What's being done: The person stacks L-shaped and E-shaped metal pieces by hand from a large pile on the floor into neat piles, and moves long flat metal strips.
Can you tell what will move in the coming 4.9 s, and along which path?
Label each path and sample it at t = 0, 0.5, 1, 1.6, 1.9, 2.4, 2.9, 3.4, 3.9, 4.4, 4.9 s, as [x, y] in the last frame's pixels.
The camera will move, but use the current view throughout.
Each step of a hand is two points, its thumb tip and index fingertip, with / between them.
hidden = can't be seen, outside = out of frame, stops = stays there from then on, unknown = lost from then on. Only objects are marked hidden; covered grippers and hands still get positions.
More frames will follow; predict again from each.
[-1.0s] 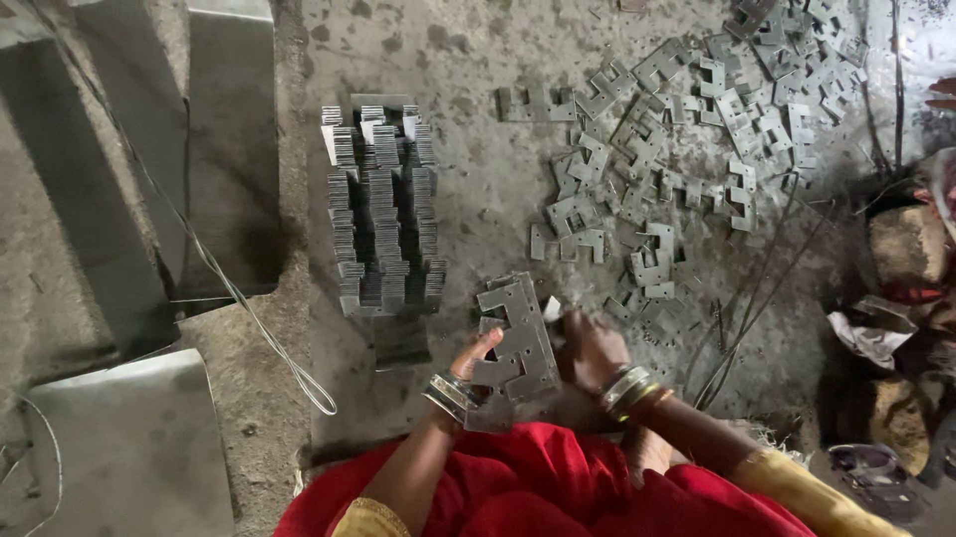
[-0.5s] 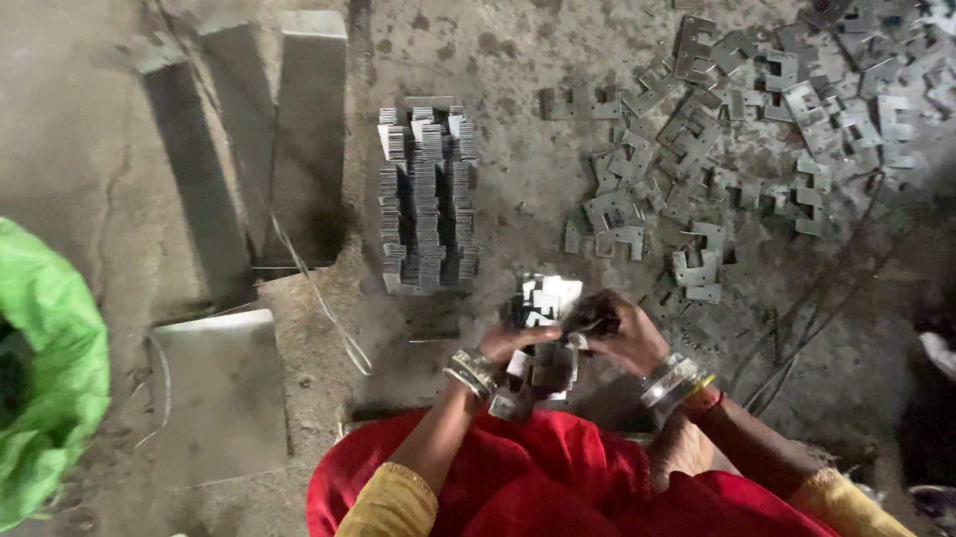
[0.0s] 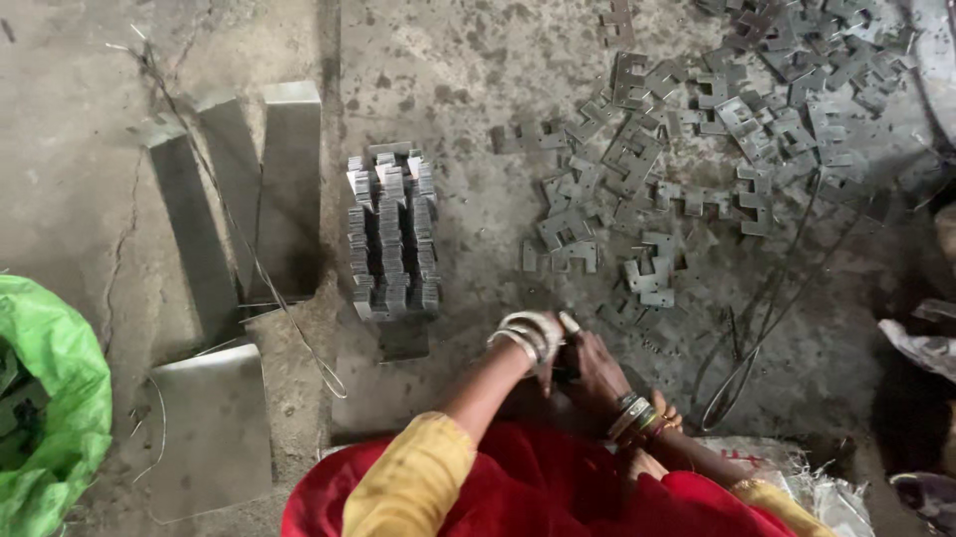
large bunch of E-shaped metal plates: [565, 362] [547, 347] [535, 347] [543, 346] [539, 341] [487, 324] [410, 304] stops
small bunch of E-shaped metal plates: hidden hidden hidden hidden hidden [524, 398] [524, 398] [527, 395] [505, 323] [406, 322] [416, 312]
left hand: [538, 389]/[554, 339] [540, 360]/[522, 316] [472, 301]/[486, 294] [476, 306]/[500, 289] [524, 381]/[511, 303] [457, 352]/[449, 277] [385, 333]/[349, 272] [377, 323]/[349, 284] [372, 337]/[349, 303] [387, 342]/[364, 317] [419, 340]/[418, 332]
right hand: [555, 381]/[567, 328] [562, 367]/[571, 328] [559, 372]/[576, 317] [559, 362]/[578, 307] [580, 349]/[568, 301] [535, 342]/[529, 290] [532, 335]/[516, 289] [528, 406]/[523, 370] [530, 333]/[518, 305] [434, 329]/[406, 295] [439, 315]/[401, 285]

